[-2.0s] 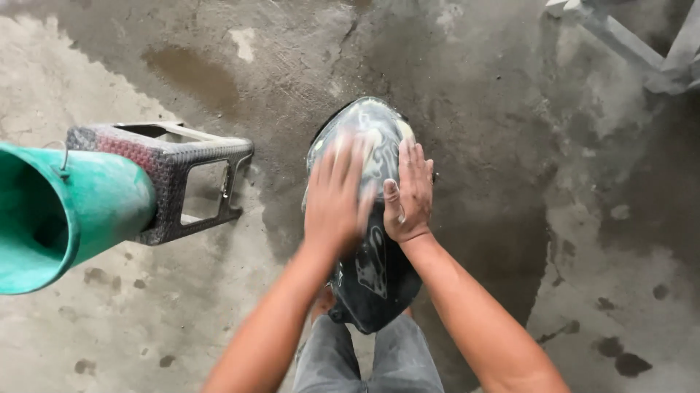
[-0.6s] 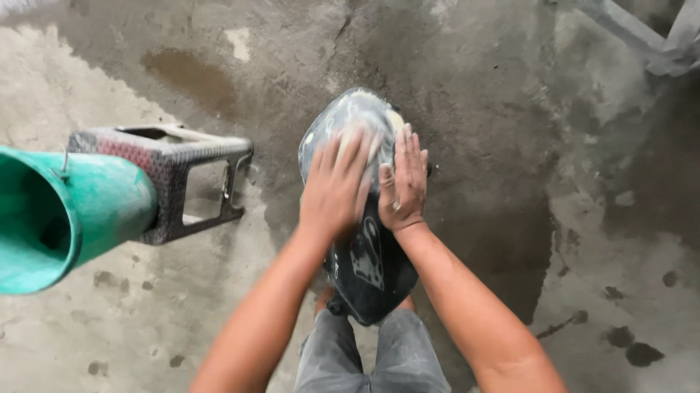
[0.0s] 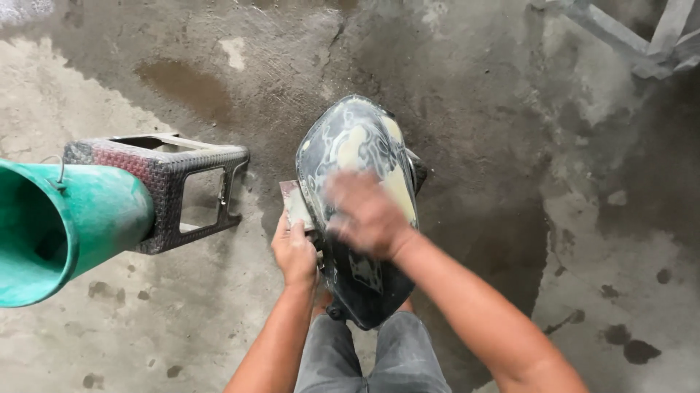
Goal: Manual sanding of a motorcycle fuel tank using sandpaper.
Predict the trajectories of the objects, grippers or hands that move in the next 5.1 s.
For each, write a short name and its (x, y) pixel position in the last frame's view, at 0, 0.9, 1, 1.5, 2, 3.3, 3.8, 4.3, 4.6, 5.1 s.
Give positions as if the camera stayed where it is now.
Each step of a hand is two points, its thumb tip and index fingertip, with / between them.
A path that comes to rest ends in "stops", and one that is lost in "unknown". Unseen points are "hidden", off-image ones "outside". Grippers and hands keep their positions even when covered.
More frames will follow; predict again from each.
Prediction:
folded piece of sandpaper: (295, 205) (418, 173) (385, 147) (367, 159) (357, 119) (356, 138) (339, 125) (345, 135) (367, 181) (364, 166)
black motorcycle fuel tank with filler patches: (358, 210) (337, 193) (333, 191) (333, 188) (327, 167) (326, 181) (322, 181) (321, 183) (316, 178) (322, 182)
left hand: (299, 217)/(297, 198) (328, 185)/(304, 156) (320, 175)/(291, 150) (330, 180)/(297, 155) (333, 176)/(293, 158) (325, 195)/(284, 181) stops
right hand: (332, 226)/(327, 188) (408, 173)/(409, 160) (385, 155)/(383, 139) (362, 183)/(361, 159) (361, 144)/(359, 122) (359, 163)/(352, 141) (347, 152)/(338, 127) (351, 161)/(341, 138) (373, 209)/(362, 188) (368, 189)/(357, 170)

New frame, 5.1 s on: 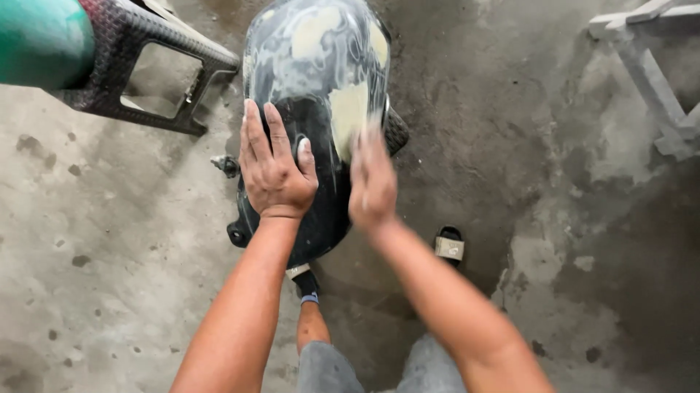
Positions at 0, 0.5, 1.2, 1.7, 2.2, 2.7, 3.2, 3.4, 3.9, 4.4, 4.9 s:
folded piece of sandpaper: (369, 131) (352, 124) (348, 135) (358, 177) (362, 179) (361, 178) (360, 174) (341, 65) (340, 81) (348, 82) (342, 103)
black motorcycle fuel tank with filler patches: (313, 122) (320, 126) (321, 122) (321, 120) (325, 120) (325, 115) (324, 114) (322, 111) (321, 112) (319, 118) (319, 123)
left hand: (306, 140)/(268, 103) (310, 142)/(274, 108) (306, 142)/(278, 108) (306, 142)/(278, 108) (307, 142)/(281, 108) (303, 138)/(280, 104) stops
right hand: (358, 158)/(358, 131) (347, 151)/(340, 125) (343, 171)/(337, 146) (352, 203)/(347, 182) (352, 198)/(348, 177) (354, 203)/(350, 179) (350, 193)/(346, 169) (335, 108)/(321, 78) (336, 130)/(323, 104) (345, 121)/(340, 85) (338, 138)/(331, 107)

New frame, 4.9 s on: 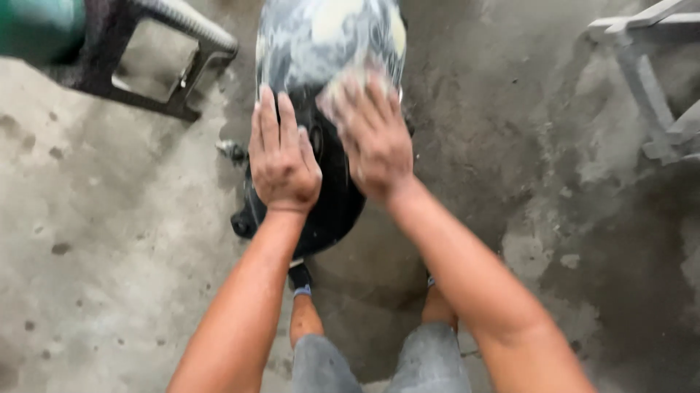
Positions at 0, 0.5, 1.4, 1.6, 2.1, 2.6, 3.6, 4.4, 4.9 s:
folded piece of sandpaper: (349, 92) (350, 89) (347, 46) (361, 153) (359, 149) (353, 182) (359, 88) (348, 73) (351, 59)
black motorcycle fuel tank with filler patches: (325, 111) (327, 111) (323, 102) (323, 99) (322, 98) (308, 113) (314, 102) stops
left hand: (304, 126)/(282, 90) (302, 125)/(283, 89) (302, 125)/(279, 89) (300, 122)/(277, 86) (299, 121)/(276, 84) (317, 116)/(273, 68) (317, 113)/(279, 68) (318, 112)/(284, 67) (321, 112)/(285, 68)
right hand: (344, 128)/(338, 95) (346, 127)/(338, 93) (335, 81)/(329, 45) (350, 183)/(351, 155) (342, 179)/(360, 141) (352, 183)/(370, 155) (349, 103)/(361, 90) (346, 81)/(362, 80) (352, 83)/(359, 78)

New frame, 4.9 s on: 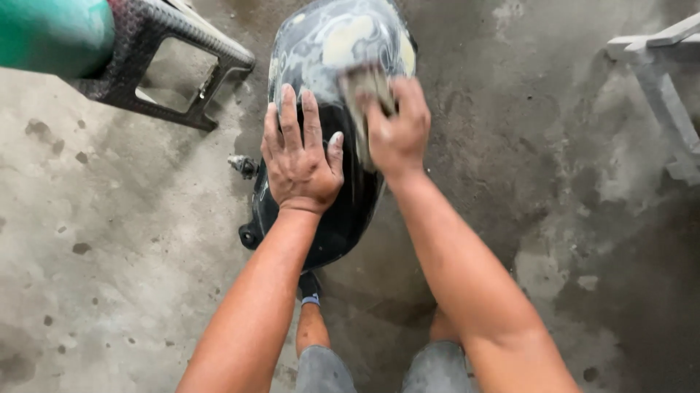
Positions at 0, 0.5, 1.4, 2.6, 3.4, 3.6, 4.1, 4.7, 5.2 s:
folded piece of sandpaper: (366, 88) (365, 79) (362, 145) (373, 111) (368, 79) (378, 151) (372, 143) (366, 155) (367, 158)
right hand: (367, 109)/(374, 105) (365, 104)/(381, 104) (373, 144)/(386, 139) (369, 124)/(379, 115) (370, 98)/(382, 93) (373, 159)/(384, 149) (367, 150)/(379, 146) (366, 160)/(376, 158) (370, 166)/(377, 161)

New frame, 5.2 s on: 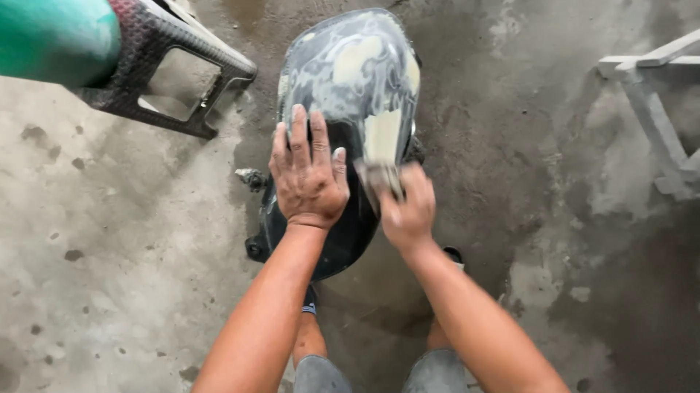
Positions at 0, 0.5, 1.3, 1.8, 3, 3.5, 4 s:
folded piece of sandpaper: (378, 178) (372, 161) (380, 173) (375, 169) (374, 93) (384, 111) (383, 100)
right hand: (381, 186)/(389, 182) (377, 168)/(385, 159) (378, 182)/(385, 174) (369, 174)/(383, 170) (377, 114)/(386, 108) (381, 112)/(397, 114) (385, 115)/(392, 116)

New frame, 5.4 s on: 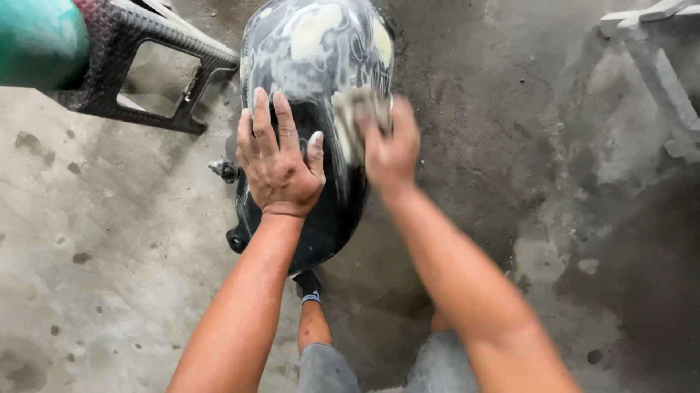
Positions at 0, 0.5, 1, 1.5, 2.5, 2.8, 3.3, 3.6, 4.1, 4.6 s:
folded piece of sandpaper: (361, 108) (363, 115) (359, 110) (353, 90) (366, 120) (363, 141) (368, 110) (364, 113) (369, 116) (364, 107)
black motorcycle fuel tank with filler patches: (313, 127) (312, 122) (313, 122) (310, 115) (313, 116) (309, 112) (307, 115) (310, 119) (316, 115) (315, 116)
right hand: (364, 114)/(370, 111) (360, 121)/(366, 122) (356, 116)/(365, 114) (356, 105)/(357, 99) (365, 125)/(371, 120) (358, 149)/(361, 130) (360, 115)/(373, 101) (361, 115)/(368, 105) (371, 117)/(376, 113) (363, 113)/(371, 105)

